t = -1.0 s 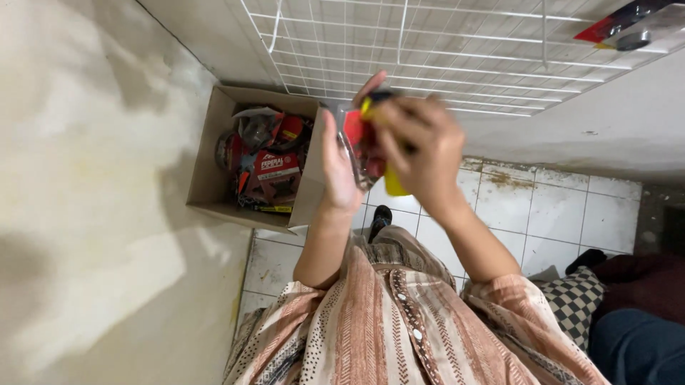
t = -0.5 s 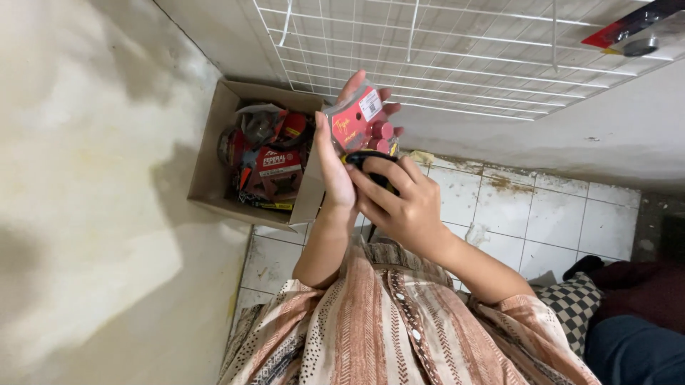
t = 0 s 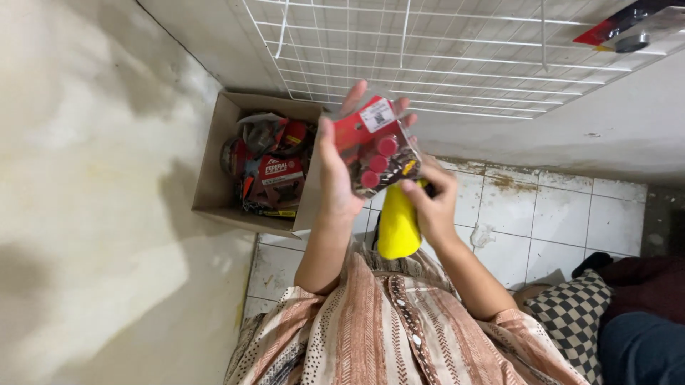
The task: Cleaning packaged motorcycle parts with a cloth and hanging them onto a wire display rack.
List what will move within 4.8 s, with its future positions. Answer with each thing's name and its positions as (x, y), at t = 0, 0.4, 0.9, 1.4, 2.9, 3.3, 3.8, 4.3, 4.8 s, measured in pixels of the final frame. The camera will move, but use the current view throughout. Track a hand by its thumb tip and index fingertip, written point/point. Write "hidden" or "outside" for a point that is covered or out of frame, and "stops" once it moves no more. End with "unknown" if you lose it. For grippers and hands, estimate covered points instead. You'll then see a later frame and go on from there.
red blister pack of rollers: (375, 148) (358, 151) (341, 160) (340, 152) (341, 142) (332, 146) (321, 154) (352, 156) (559, 163)
yellow and black cloth: (400, 219) (395, 177) (407, 278) (357, 198) (341, 196) (345, 202) (351, 191) (386, 202) (531, 237)
left hand: (316, 118)/(357, 84) (343, 165)/(348, 82) (309, 171)/(347, 92) (306, 159)/(334, 86) (296, 137)/(323, 87) (284, 135)/(313, 87) (297, 134)/(328, 88) (321, 137)/(351, 94) (566, 157)/(572, 108)
right hand: (397, 178)/(396, 165) (380, 187)/(377, 175) (401, 299)/(414, 303) (350, 215)/(352, 212) (330, 181)/(323, 151) (333, 168)/(331, 145) (331, 149)/(332, 135) (381, 170)/(369, 149) (552, 205)/(557, 194)

